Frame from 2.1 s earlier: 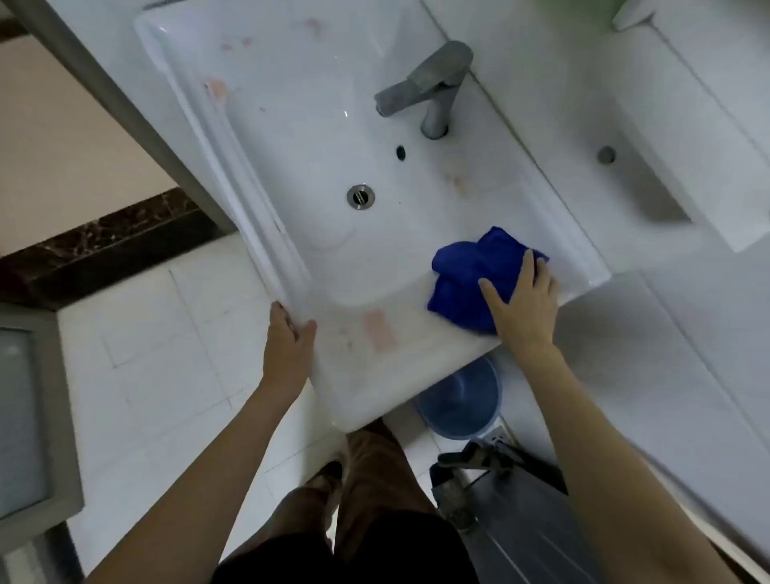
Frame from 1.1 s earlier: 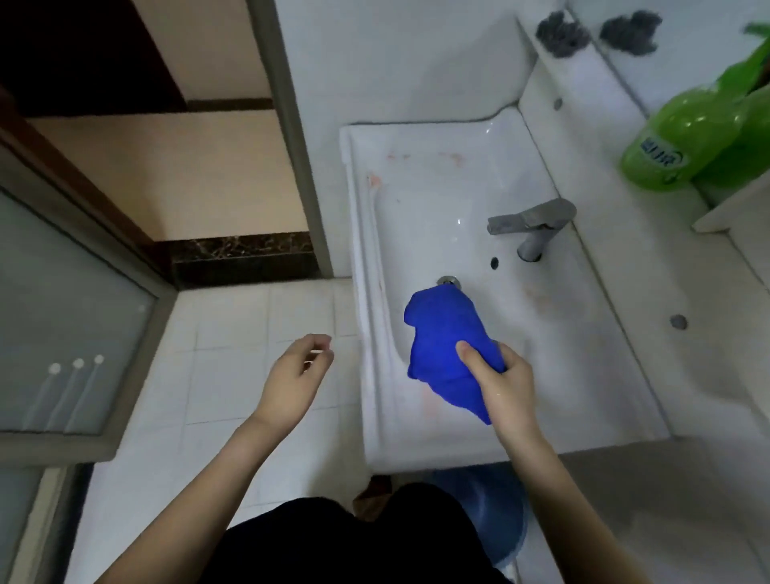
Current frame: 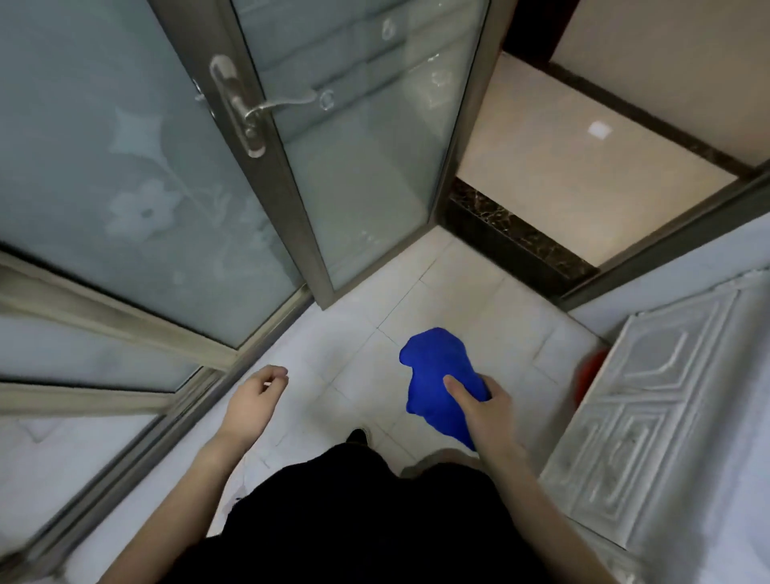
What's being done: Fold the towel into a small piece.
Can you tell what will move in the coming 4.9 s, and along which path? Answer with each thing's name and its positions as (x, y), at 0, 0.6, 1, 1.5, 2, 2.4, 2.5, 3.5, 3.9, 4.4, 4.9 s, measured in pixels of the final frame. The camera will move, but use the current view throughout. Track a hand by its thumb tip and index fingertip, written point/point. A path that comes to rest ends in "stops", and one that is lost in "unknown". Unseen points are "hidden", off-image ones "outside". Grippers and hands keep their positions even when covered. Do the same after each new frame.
blue towel: (440, 383) (513, 235) (565, 154) (650, 158) (689, 267) outside outside outside outside outside outside
left hand: (285, 376)/(292, 375) (390, 235)/(393, 236) (474, 123)/(476, 128) (615, 88)/(612, 100) (670, 202)/(666, 207) outside outside outside outside outside outside
right hand: (449, 377)/(456, 380) (520, 228)/(525, 238) (573, 149)/(577, 160) (658, 163)/(649, 174) (694, 274)/(681, 282) outside outside outside outside outside outside

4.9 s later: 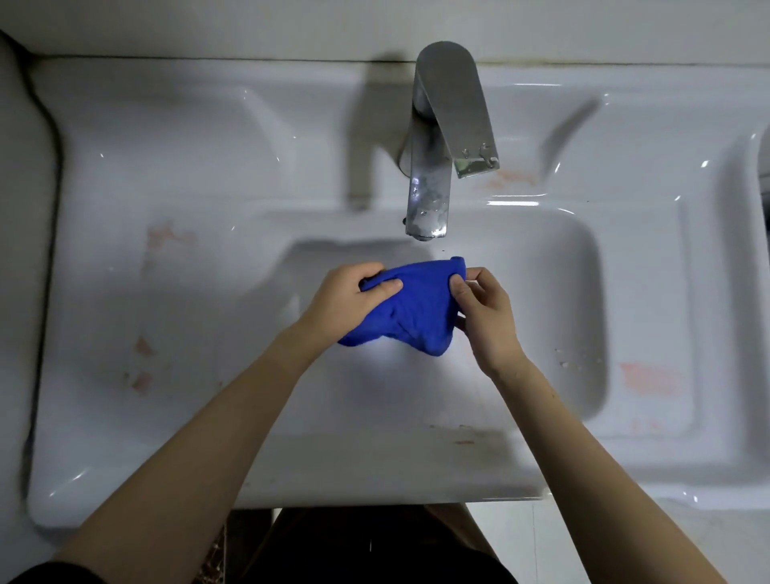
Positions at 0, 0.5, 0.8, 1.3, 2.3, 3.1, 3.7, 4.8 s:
blue towel: (409, 306) (402, 315) (397, 321) (405, 321) (414, 305) (440, 306) (439, 304) (393, 303)
left hand: (395, 281)/(369, 300) (390, 366)/(385, 344) (352, 302)/(327, 286) (360, 296)/(350, 292) (334, 281)/(321, 279) (369, 302)/(358, 283) (364, 271)/(354, 273) (315, 313)/(307, 277)
right hand: (452, 278)/(448, 286) (459, 343)/(456, 346) (444, 279)/(460, 273) (457, 291)/(474, 292) (492, 293)/(500, 303) (508, 299)/(521, 289) (502, 313)/(521, 311) (421, 293)/(428, 285)

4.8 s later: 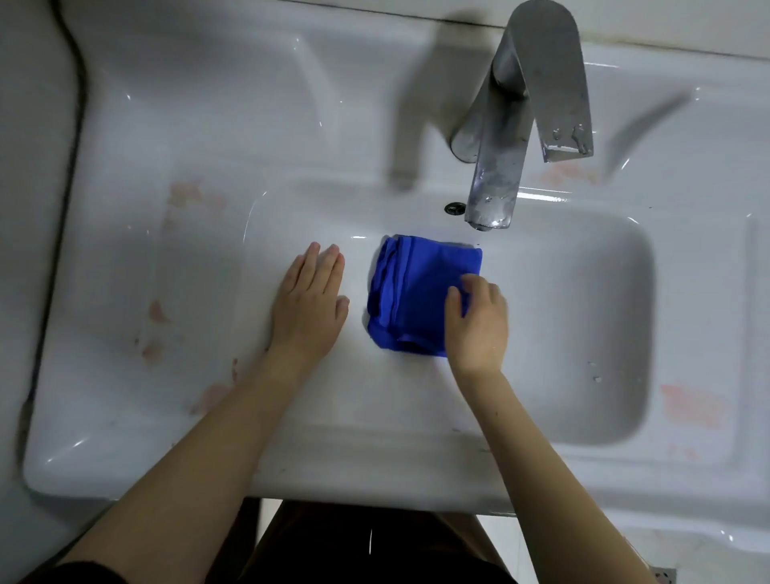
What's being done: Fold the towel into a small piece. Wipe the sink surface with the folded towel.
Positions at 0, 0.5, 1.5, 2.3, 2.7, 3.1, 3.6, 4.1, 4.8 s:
blue towel: (422, 295) (470, 305) (437, 298) (355, 300) (225, 183) (176, 175) (189, 44) (208, 65) (171, 170)
left hand: (338, 296)/(332, 257) (338, 295)/(333, 258) (337, 297)/(333, 258) (184, 341)/(192, 325) (108, 434)/(114, 423) (97, 443)/(124, 439) (91, 442)/(127, 445) (86, 443)/(124, 441) (92, 443)/(123, 438)
right hand: (454, 287)/(461, 279) (504, 297)/(517, 289) (427, 284)/(453, 295) (331, 285)/(350, 271) (201, 175)/(194, 118) (156, 178)/(176, 147) (163, 53)/outside (191, 70)/(193, 27) (141, 159)/(168, 146)

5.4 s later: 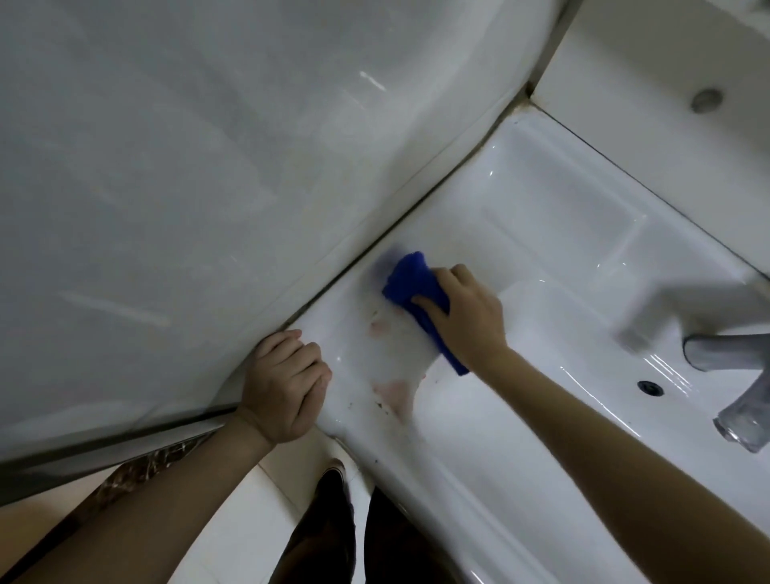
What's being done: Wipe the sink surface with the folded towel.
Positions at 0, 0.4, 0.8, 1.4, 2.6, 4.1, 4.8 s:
blue towel: (423, 303) (400, 313) (416, 286) (359, 366) (420, 465) (381, 478) (451, 264)
left hand: (320, 363)/(319, 373) (321, 361)/(319, 370) (321, 363)/(317, 374) (317, 418)/(319, 375) (317, 423)/(306, 374) (296, 410)/(305, 375) (298, 404)/(310, 372)
right hand: (420, 293)/(432, 279) (390, 303)/(406, 292) (408, 272)/(429, 268) (353, 356)/(364, 329) (406, 453)/(407, 434) (363, 457)/(378, 449) (450, 257)/(470, 244)

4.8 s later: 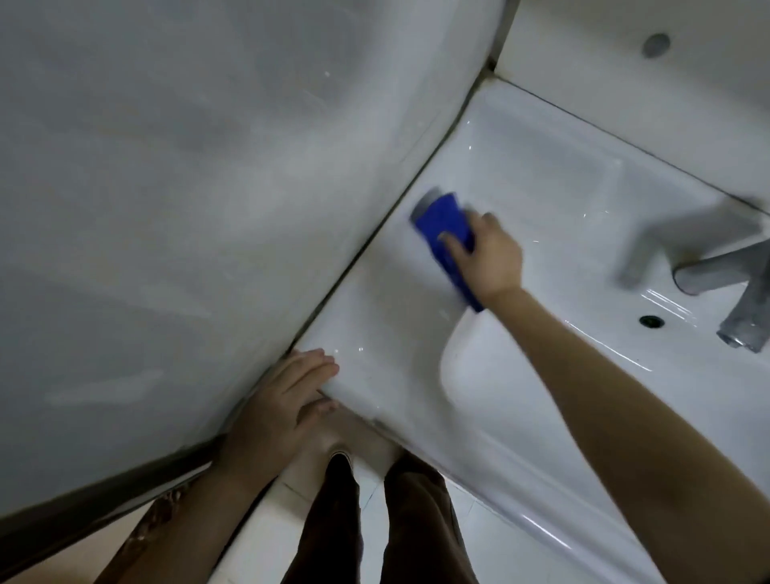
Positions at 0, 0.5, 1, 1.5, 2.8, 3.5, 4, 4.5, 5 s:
blue towel: (449, 241) (387, 374) (432, 416) (463, 456) (459, 433) (485, 449) (640, 558) (644, 561) (594, 525)
left hand: (334, 397)/(337, 366) (336, 401)/(334, 368) (329, 402)/(332, 368) (330, 402)/(332, 370) (331, 399)/(333, 367) (333, 403)/(331, 369) (471, 461)/(458, 457) stops
right hand: (447, 233)/(463, 219) (381, 372)/(387, 348) (402, 391)/(411, 380) (436, 429)/(448, 439) (433, 423)/(444, 426) (458, 438)/(463, 426) (603, 533)/(604, 522) (613, 542)/(618, 538) (567, 512)/(574, 507)

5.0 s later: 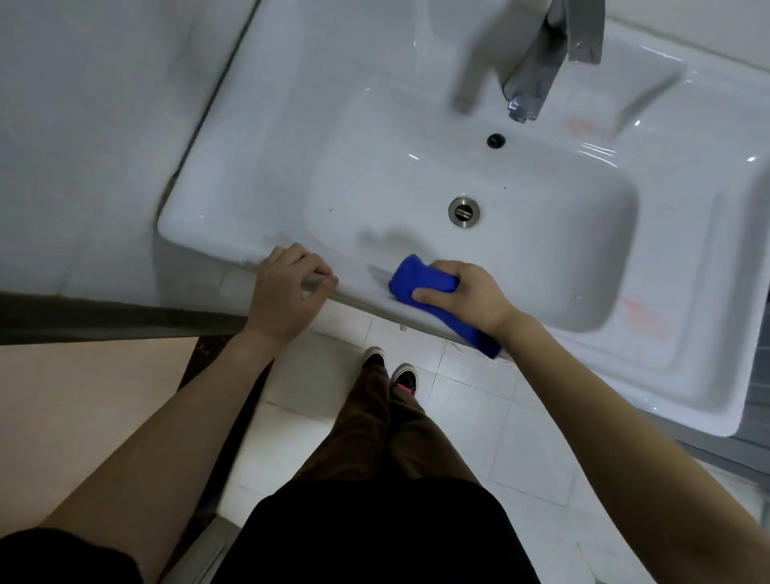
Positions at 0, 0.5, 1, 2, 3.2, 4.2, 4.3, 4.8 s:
blue towel: (438, 299) (406, 285) (491, 316) (664, 377) (690, 391) (708, 391) (712, 375) (726, 364)
left hand: (331, 277)/(325, 279) (332, 276)/(325, 278) (390, 273)/(383, 265) (465, 320)/(449, 325) (465, 318)/(452, 324) (611, 359)/(589, 353) (649, 382)/(618, 380) (652, 380)/(620, 379)
right hand: (413, 292)/(425, 292) (384, 282)/(392, 274) (466, 306)/(472, 301) (635, 370)/(639, 362) (664, 379)/(673, 376) (692, 394)/(693, 374) (694, 382)/(694, 358) (719, 371)/(721, 361)

